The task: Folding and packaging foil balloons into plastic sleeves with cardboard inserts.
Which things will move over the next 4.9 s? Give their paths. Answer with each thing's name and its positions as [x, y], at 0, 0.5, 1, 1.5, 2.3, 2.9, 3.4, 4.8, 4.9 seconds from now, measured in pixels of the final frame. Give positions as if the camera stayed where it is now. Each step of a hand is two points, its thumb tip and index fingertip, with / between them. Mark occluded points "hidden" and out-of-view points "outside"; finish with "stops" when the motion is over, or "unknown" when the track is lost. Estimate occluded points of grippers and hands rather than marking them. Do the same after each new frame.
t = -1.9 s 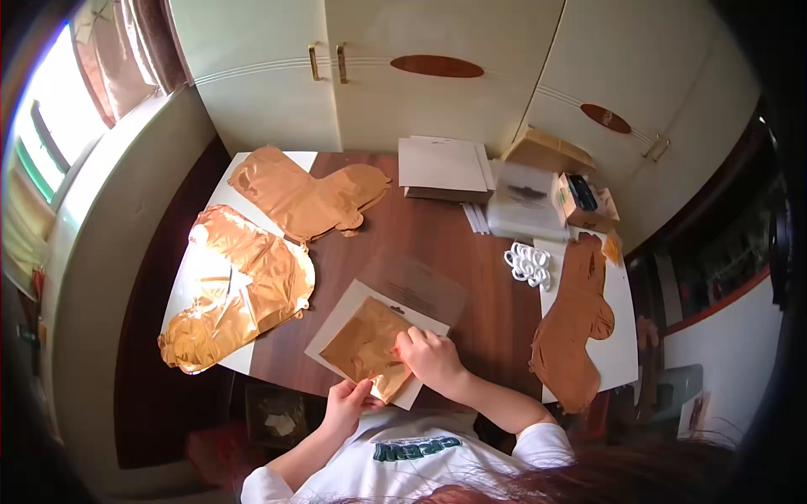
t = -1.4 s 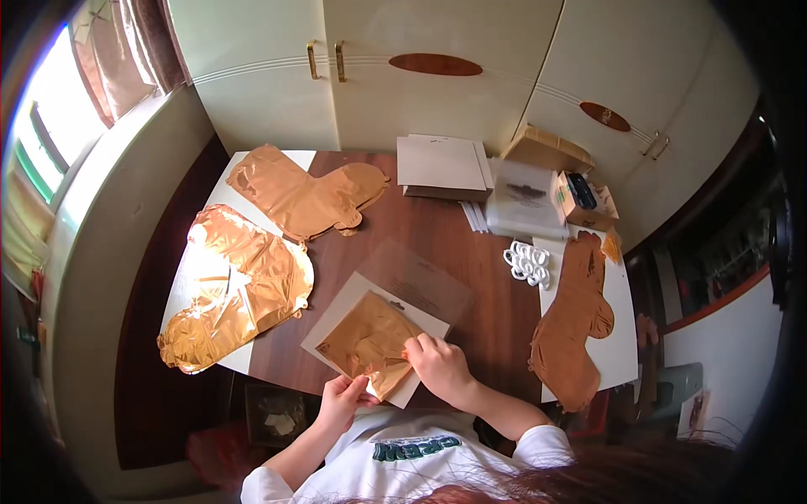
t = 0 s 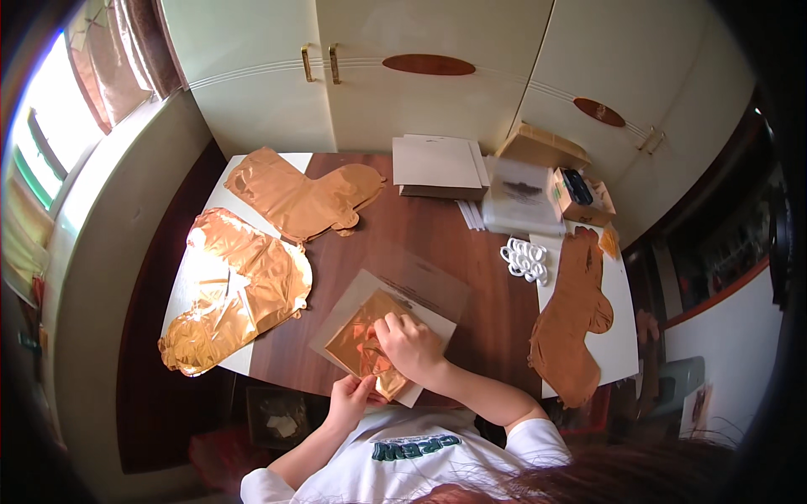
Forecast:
folded gold foil balloon: [376, 340] [387, 334] [390, 337] [394, 336] [407, 331] [406, 326] stops
cardboard insert with hang hole: [382, 336] [387, 330] [389, 333] [392, 332] [403, 329] [399, 321] stops
clear plastic sleeve with printed warning: [403, 309] [398, 312] [394, 325] [396, 326] [403, 328] [399, 323] stops
left hand: [373, 374]/[379, 382] [378, 368]/[385, 378] [366, 373]/[370, 379] [370, 374]/[376, 374] [373, 378]/[388, 372] [376, 376]/[390, 371] [366, 370]/[367, 349] [381, 380]/[380, 360] [388, 381]/[383, 358]
right hand: [386, 331]/[389, 331] [379, 353]/[382, 351] [380, 361]/[384, 360] [381, 360]/[391, 361] [399, 373]/[393, 357] [397, 362]/[394, 347] [414, 371]/[409, 348] [413, 360]/[412, 353] [410, 360]/[408, 354]

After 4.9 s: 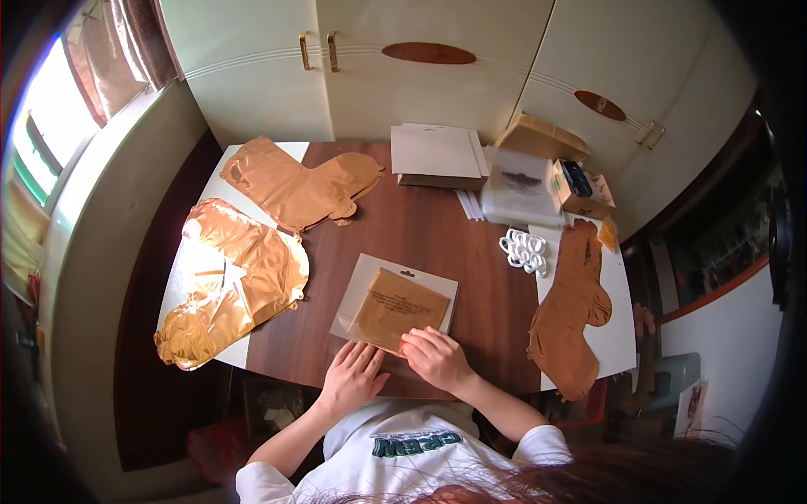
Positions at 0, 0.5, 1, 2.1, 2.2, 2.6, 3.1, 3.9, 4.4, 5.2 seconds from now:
folded gold foil balloon: [400, 314] [397, 314] [393, 316] [394, 319] [395, 319] [392, 323] [393, 324] [389, 324] [400, 318] [416, 319]
cardboard insert with hang hole: [395, 309] [390, 308] [388, 310] [390, 310] [391, 310] [390, 313] [390, 314] [389, 316] [398, 311] [414, 309]
clear plastic sleeve with printed warning: [393, 314] [389, 312] [387, 313] [387, 319] [388, 319] [386, 322] [387, 323] [386, 324] [397, 318] [413, 315]
left hand: [386, 374]/[381, 350] [398, 380]/[395, 362] [398, 369]/[391, 339] [405, 355]/[403, 323] [404, 353]/[402, 323] [404, 353]/[398, 325] [361, 381]/[351, 361] [376, 337]/[378, 281] [375, 349]/[385, 279] [376, 361]/[369, 312]
right hand: [408, 352]/[407, 346] [398, 359]/[396, 349] [403, 361]/[398, 350] [405, 361]/[399, 344] [405, 350]/[402, 325] [395, 325]/[397, 290] [393, 327]/[398, 289] [392, 350]/[397, 291] [422, 357]/[406, 285] [429, 362]/[425, 306]

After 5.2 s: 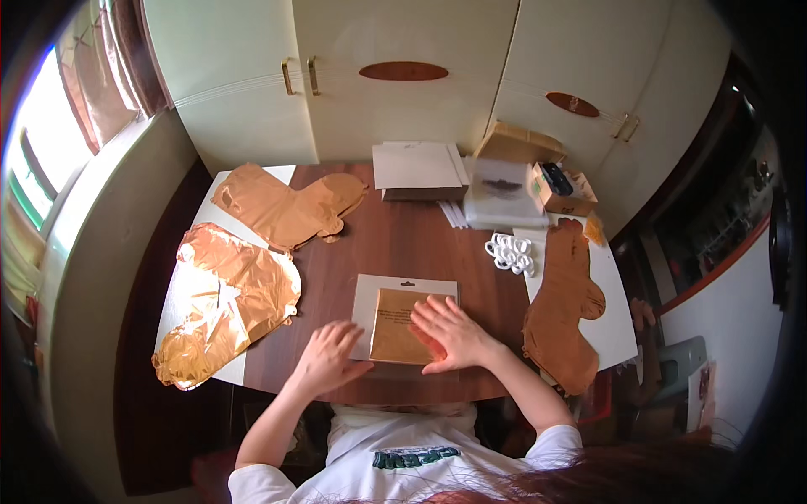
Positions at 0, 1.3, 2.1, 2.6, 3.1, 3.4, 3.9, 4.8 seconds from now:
folded gold foil balloon: [407, 328] [406, 317] [400, 336] [404, 357] stops
cardboard insert with hang hole: [405, 319] [396, 308] [408, 293] [406, 275] stops
clear plastic sleeve with printed warning: [405, 325] [396, 314] [407, 299] [405, 281] stops
left hand: [371, 371]/[360, 324] [386, 365]/[393, 343] [390, 372]/[395, 355] [393, 399]/[403, 380] [353, 350]/[361, 331] [356, 348]/[363, 325] [358, 349]/[364, 325] [400, 375]/[381, 327]
right hand: [424, 369]/[414, 314] [416, 339]/[416, 336] [423, 323]/[424, 320] [400, 343]/[395, 326] [399, 345]/[391, 323] stops

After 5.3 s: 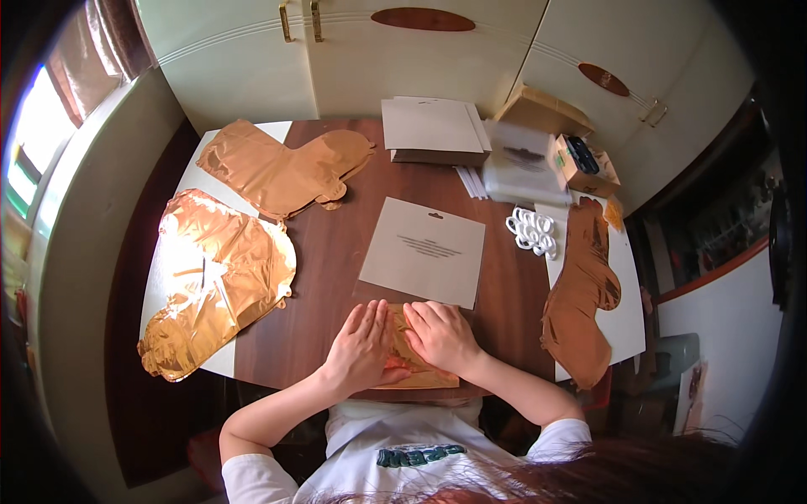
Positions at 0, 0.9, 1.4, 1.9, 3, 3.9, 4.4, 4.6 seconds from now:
folded gold foil balloon: [411, 346] [410, 347] [411, 345] [379, 356] [353, 366] [367, 367] [371, 366] [376, 364]
cardboard insert with hang hole: [422, 252] [422, 252] [422, 252] [422, 252] [400, 286] [402, 285] [409, 294] [410, 295]
clear plastic sleeve with printed warning: [421, 258] [421, 258] [421, 258] [421, 258] [398, 293] [400, 293] [407, 300] [408, 301]
left hand: [408, 370]/[387, 310] [386, 357]/[369, 298] [384, 356]/[365, 297] [387, 417]/[392, 407] [357, 396]/[363, 381] [371, 395]/[383, 395] [377, 394]/[386, 390] [381, 392]/[389, 387]
right hand: [410, 333]/[408, 305] [413, 332]/[412, 305] [432, 346]/[443, 308] [400, 373]/[423, 325] [399, 322]/[393, 306] [402, 327]/[404, 328] [393, 331]/[400, 329] [391, 332]/[400, 332]

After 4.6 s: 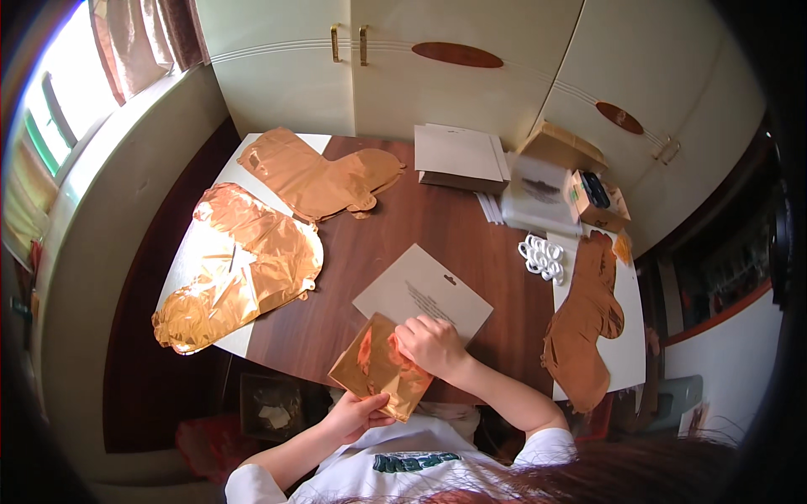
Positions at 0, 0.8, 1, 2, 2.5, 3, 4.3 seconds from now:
folded gold foil balloon: [382, 367] [393, 328] [393, 323] [400, 321] [400, 313] [418, 305] [430, 292]
cardboard insert with hang hole: [422, 300] [405, 313] [405, 313] [405, 315] [409, 309] [430, 304] [437, 291]
clear plastic sleeve with printed warning: [420, 305] [402, 317] [403, 317] [404, 320] [409, 315] [430, 311] [436, 299]
left hand: [383, 393]/[391, 390] [394, 358]/[403, 359] [393, 352]/[402, 355] [364, 367]/[367, 346] [367, 346]/[381, 334] [389, 334]/[401, 322] outside
right hand: [400, 337]/[409, 337] [396, 356]/[402, 356] [396, 359]/[399, 358] [415, 366]/[413, 351] [420, 360]/[414, 345] [436, 350]/[429, 335] [449, 327]/[442, 318]

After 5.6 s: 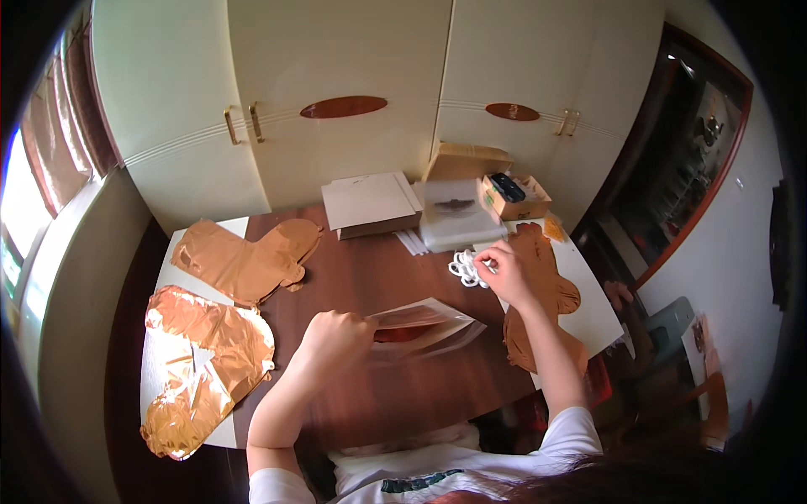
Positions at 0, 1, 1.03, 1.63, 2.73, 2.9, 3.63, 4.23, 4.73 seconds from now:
cardboard insert with hang hole: [414, 326] [406, 324] [406, 324] [395, 330] [389, 327] stops
clear plastic sleeve with printed warning: [416, 334] [410, 331] [409, 331] [399, 337] [392, 334] stops
white plastic straw: hidden hidden hidden hidden [461, 364] [459, 359] [449, 341] [442, 326] [434, 317]
left hand: [361, 332]/[360, 330] [376, 344]/[375, 346] [378, 346]/[375, 348] [381, 354]/[380, 339] [385, 377]/[374, 311] [385, 377]/[374, 311] [408, 377]/[419, 333] unknown
right hand: [475, 266]/[476, 264] [396, 390]/[398, 343] [396, 392]/[397, 343] [425, 270]/[423, 269] [476, 378]/[483, 374] [473, 377]/[479, 372] [457, 354]/[466, 352] [452, 352]/[438, 338] [448, 347]/[439, 339]

